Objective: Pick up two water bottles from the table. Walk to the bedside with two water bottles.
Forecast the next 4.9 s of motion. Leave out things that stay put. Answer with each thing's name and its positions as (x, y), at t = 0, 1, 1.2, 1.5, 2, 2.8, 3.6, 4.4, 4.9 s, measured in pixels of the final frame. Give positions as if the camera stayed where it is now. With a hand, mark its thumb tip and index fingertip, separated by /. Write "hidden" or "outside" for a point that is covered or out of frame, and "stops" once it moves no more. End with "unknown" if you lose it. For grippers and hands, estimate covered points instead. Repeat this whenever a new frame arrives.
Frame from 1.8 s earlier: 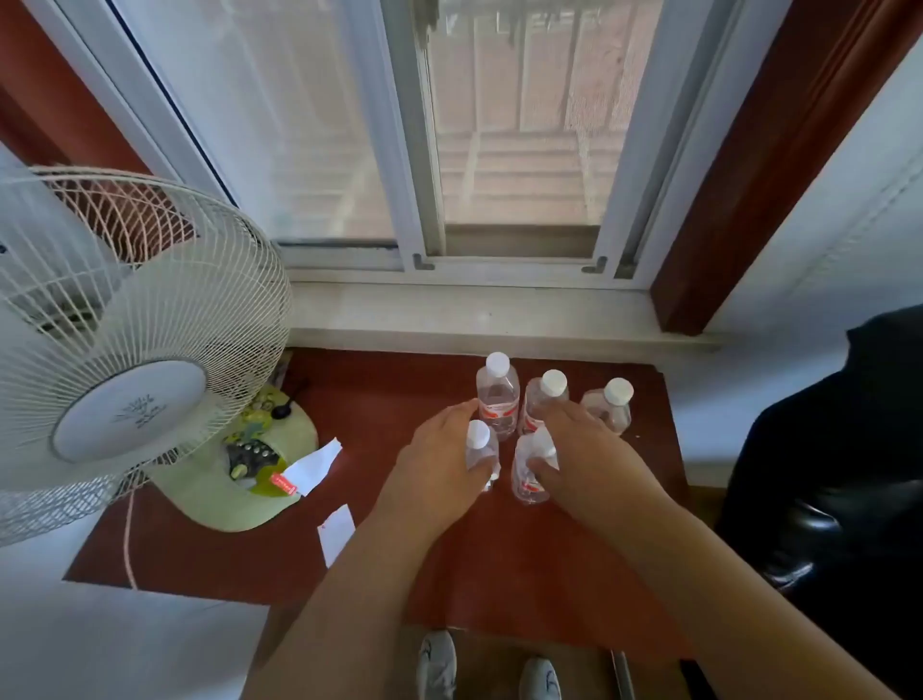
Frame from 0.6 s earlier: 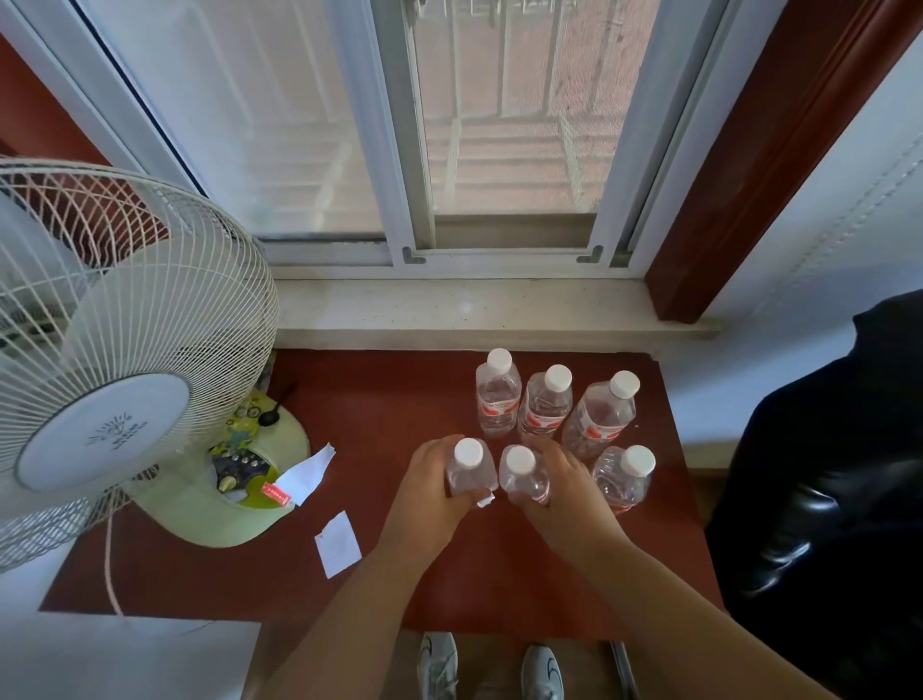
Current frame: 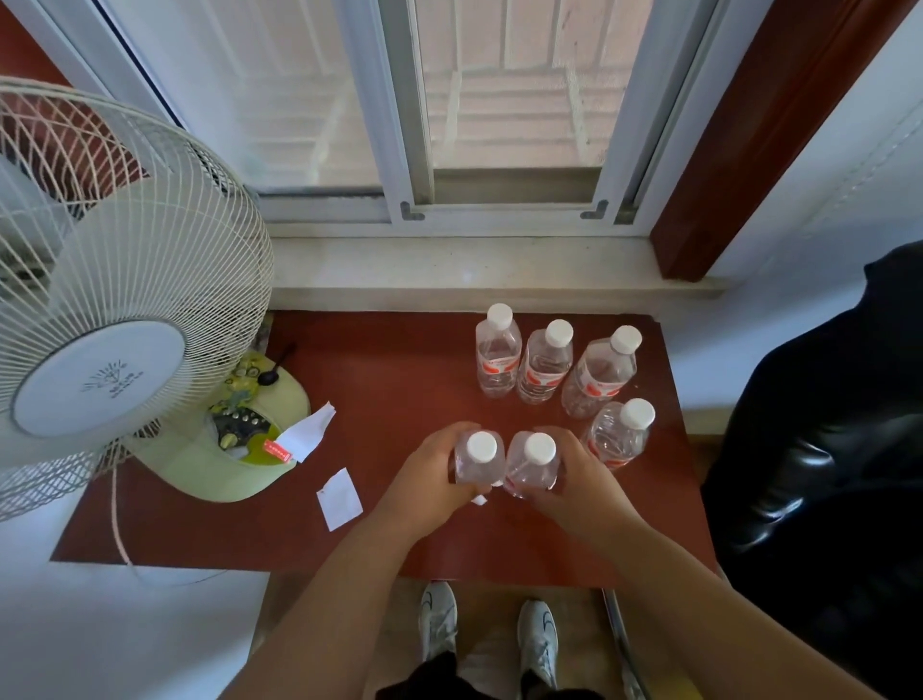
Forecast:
clear water bottle with white cap and torn label: (479, 460) (514, 389) (537, 402) (556, 383) (618, 435) hidden hidden hidden hidden
clear water bottle with white cap and red label: (532, 463) (644, 411) (692, 422) (742, 419) (818, 596) hidden hidden hidden hidden
left hand: (489, 485)/(480, 429) (569, 436)/(489, 308) (598, 441)/(513, 304) (616, 435)/(542, 284) (653, 530)/(650, 346) unknown
right hand: (518, 488)/(531, 440) (619, 457)/(660, 327) (671, 471)/(707, 329) (722, 467)/(780, 321) (754, 611)/(920, 542) unknown

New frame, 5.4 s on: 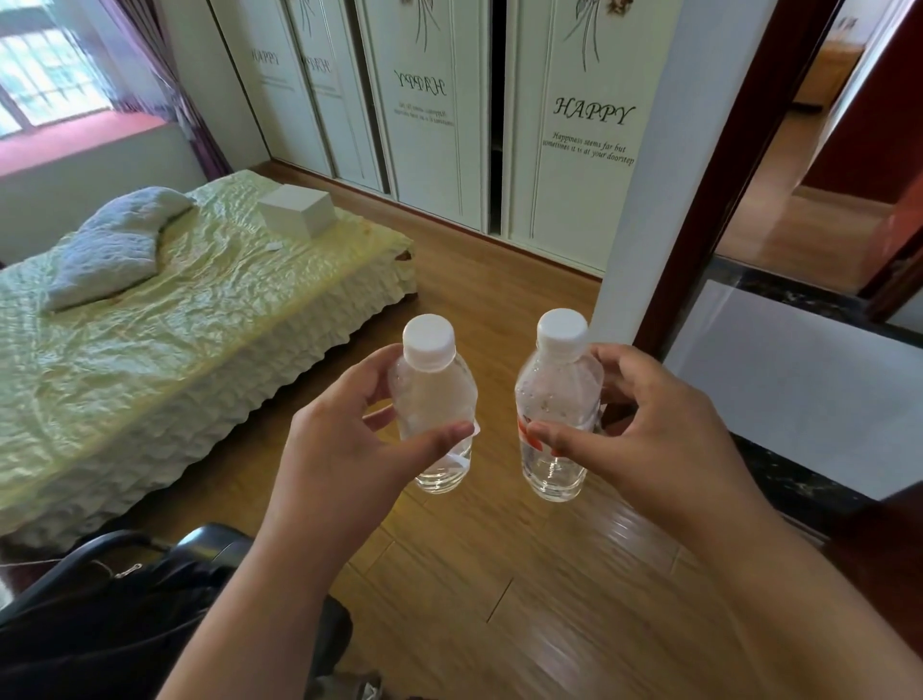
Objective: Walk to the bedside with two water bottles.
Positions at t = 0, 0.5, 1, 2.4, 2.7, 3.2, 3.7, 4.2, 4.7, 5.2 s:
clear water bottle with white cap and torn label: (436, 407) (385, 349) (325, 242) (412, 126) (417, 121) (393, 97) (382, 89) (412, 63) (427, 53) (417, 46)
clear water bottle with white cap and red label: (558, 407) (479, 351) (398, 248) (460, 127) (460, 120) (428, 101) (414, 90) (441, 70) (453, 58) (441, 45)
left hand: (480, 439)/(421, 343) (415, 367)/(378, 303) (343, 256)/(324, 212) (429, 134)/(409, 110) (431, 125)/(414, 109) (404, 101)/(392, 83) (392, 92)/(380, 77) (422, 65)/(408, 54) (436, 55)/(423, 44) (424, 47)/(414, 39)
right hand: (533, 439)/(571, 342) (454, 371)/(494, 304) (376, 261)/(415, 217) (451, 133)/(466, 114) (450, 125)/(466, 109) (417, 104)/(438, 91) (405, 94)/(421, 80) (433, 71)/(446, 62) (447, 57)/(458, 52) (433, 45)/(447, 38)

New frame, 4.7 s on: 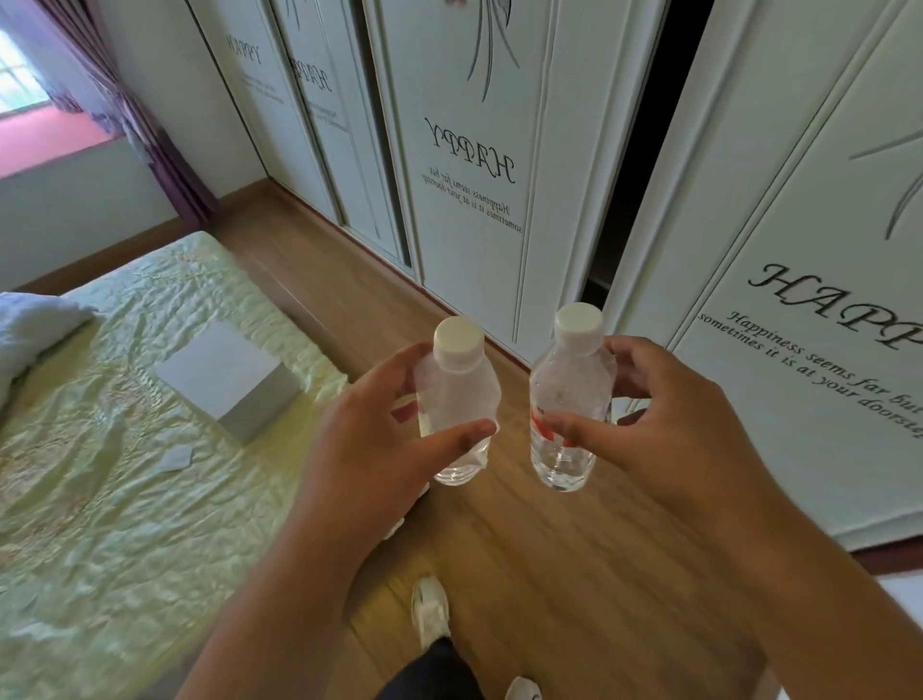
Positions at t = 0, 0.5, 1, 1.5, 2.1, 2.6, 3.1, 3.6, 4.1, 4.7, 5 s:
clear water bottle with white cap and torn label: (459, 403) (444, 227) (414, 181) (417, 117) (402, 115) (335, 88) (284, 93) (257, 48) (246, 45) (180, 21) (160, 34)
clear water bottle with white cap and red label: (570, 398) (521, 236) (479, 182) (475, 111) (449, 106) (375, 78) (319, 83) (287, 44) (270, 39) (211, 25) (190, 32)
left hand: (500, 439)/(448, 335) (464, 246)/(438, 191) (433, 190)/(406, 155) (444, 119)/(395, 97) (427, 113)/(378, 100) (356, 88)/(317, 72) (305, 92)/(266, 82) (277, 46)/(240, 39) (264, 44)/(231, 38) (197, 25)/(171, 10) (176, 35)/(150, 26)
right hand: (546, 426)/(588, 339) (495, 247)/(544, 200) (461, 190)/(493, 160) (468, 124)/(472, 92) (449, 115)/(443, 92) (372, 87)/(372, 63) (318, 89)/(315, 70) (287, 49)/(281, 34) (270, 45)/(264, 30) (208, 30)/(211, 17) (188, 36)/(189, 25)

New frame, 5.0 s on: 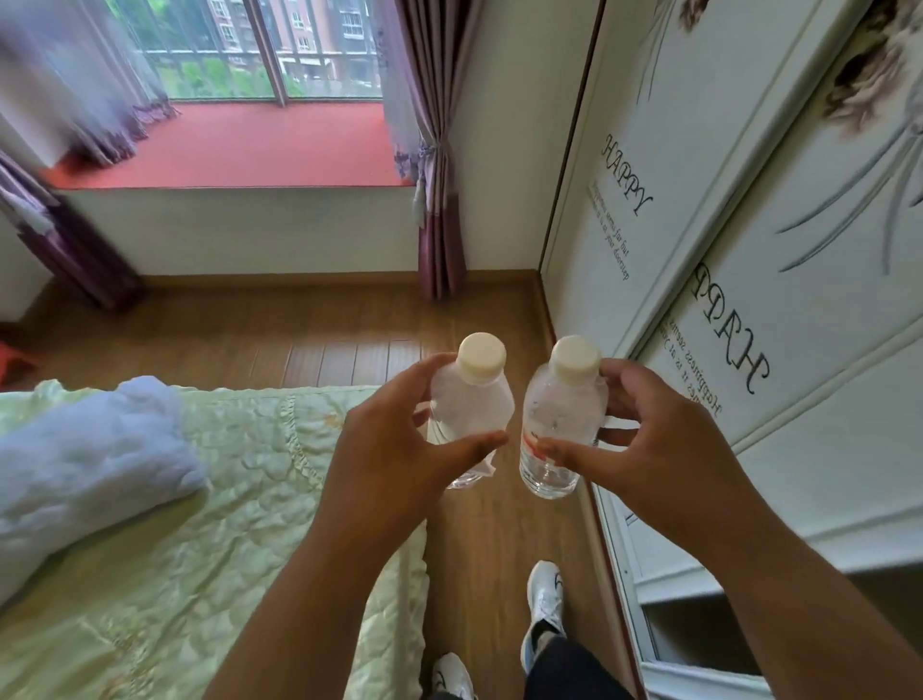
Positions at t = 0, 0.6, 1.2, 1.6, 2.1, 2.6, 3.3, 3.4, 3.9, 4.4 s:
clear water bottle with white cap and torn label: (472, 411) (473, 237) (533, 187) (523, 148) (449, 116) (407, 91) (395, 42) (392, 41) (366, 44) (278, 30)
clear water bottle with white cap and red label: (561, 419) (534, 235) (580, 189) (571, 154) (489, 111) (456, 91) (433, 49) (428, 45) (400, 40) (314, 17)
left hand: (513, 455)/(465, 352) (508, 262)/(465, 198) (564, 205)/(523, 161) (549, 162)/(514, 123) (468, 134)/(445, 92) (425, 107)/(401, 71) (414, 51)/(385, 26) (411, 50)/(384, 27) (384, 47)/(353, 32) (297, 34)/(263, 16)
right hand: (546, 461)/(574, 367) (525, 259)/(540, 202) (573, 206)/(584, 163) (561, 170)/(574, 133) (480, 122)/(498, 94) (447, 100)/(464, 76) (430, 58)/(431, 35) (426, 55)/(424, 31) (397, 47)/(395, 28) (314, 27)/(310, 6)

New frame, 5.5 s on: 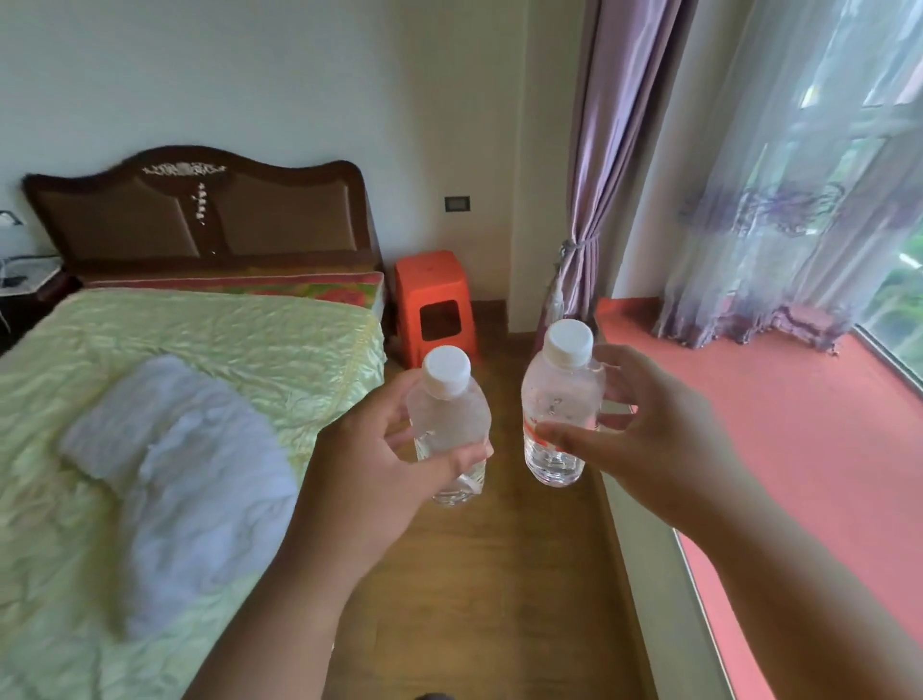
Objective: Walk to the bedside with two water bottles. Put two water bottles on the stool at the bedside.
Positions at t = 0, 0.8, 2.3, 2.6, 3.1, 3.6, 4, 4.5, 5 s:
clear water bottle with white cap and torn label: (450, 426) (432, 293) (389, 149) (398, 146) (371, 127) (368, 118) (391, 116) (402, 140) (409, 190)
clear water bottle with white cap and red label: (561, 404) (497, 286) (426, 153) (430, 144) (400, 124) (399, 123) (419, 119) (430, 146) (429, 186)
left hand: (493, 459)/(455, 374) (460, 317)/(431, 267) (406, 170)/(388, 141) (413, 161)/(397, 141) (385, 142)/(375, 122) (381, 132)/(371, 114) (401, 129)/(392, 112) (410, 152)/(402, 137) (415, 195)/(409, 191)
right hand: (538, 442)/(572, 355) (486, 318)/(512, 263) (419, 170)/(433, 148) (425, 159)/(440, 144) (398, 140)/(410, 122) (397, 137)/(409, 121) (416, 132)/(423, 117) (428, 155)/(434, 145) (426, 194)/(431, 185)

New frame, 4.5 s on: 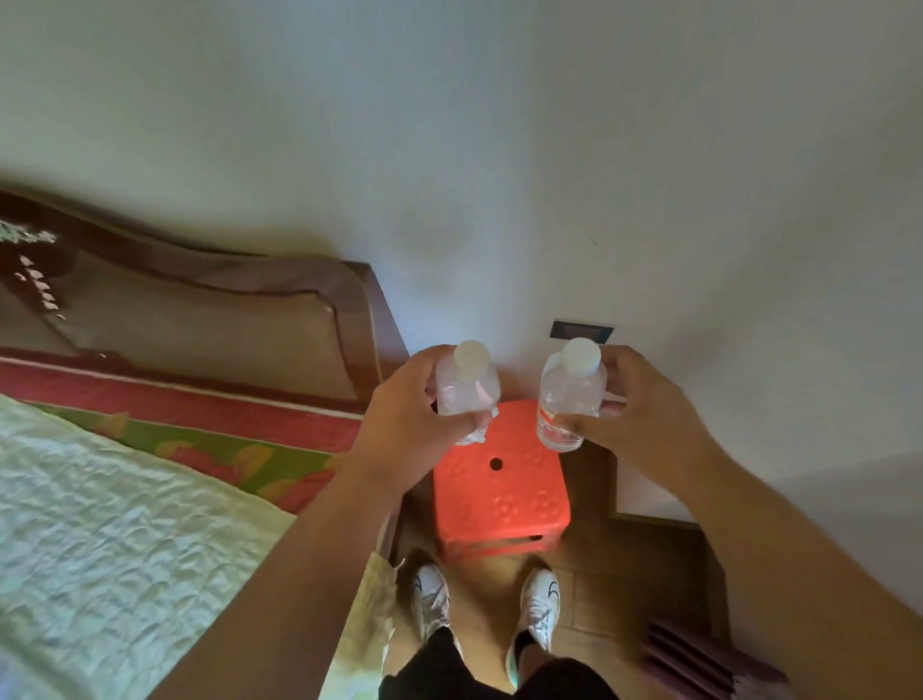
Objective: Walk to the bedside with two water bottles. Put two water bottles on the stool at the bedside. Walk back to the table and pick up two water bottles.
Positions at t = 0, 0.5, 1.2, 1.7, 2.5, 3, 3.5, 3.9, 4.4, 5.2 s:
clear water bottle with white cap and torn label: (467, 393) (473, 394) (489, 402) (495, 410) (492, 412) (492, 412) (492, 412) hidden hidden hidden
clear water bottle with white cap and red label: (570, 395) (529, 392) (527, 398) (529, 404) (525, 409) (525, 409) (525, 409) hidden hidden hidden
left hand: (493, 423)/(469, 359) (489, 416)/(474, 373) (489, 417)/(485, 387) (492, 425)/(490, 398) (508, 379)/(503, 370) (544, 205)/(530, 152) (674, 298)/(679, 230) unknown
right hand: (554, 426)/(580, 358) (520, 419)/(534, 370) (519, 414)/(527, 383) (527, 421)/(531, 392) (547, 363)/(564, 329) (603, 260)/(668, 182) (751, 382)/(906, 301) unknown

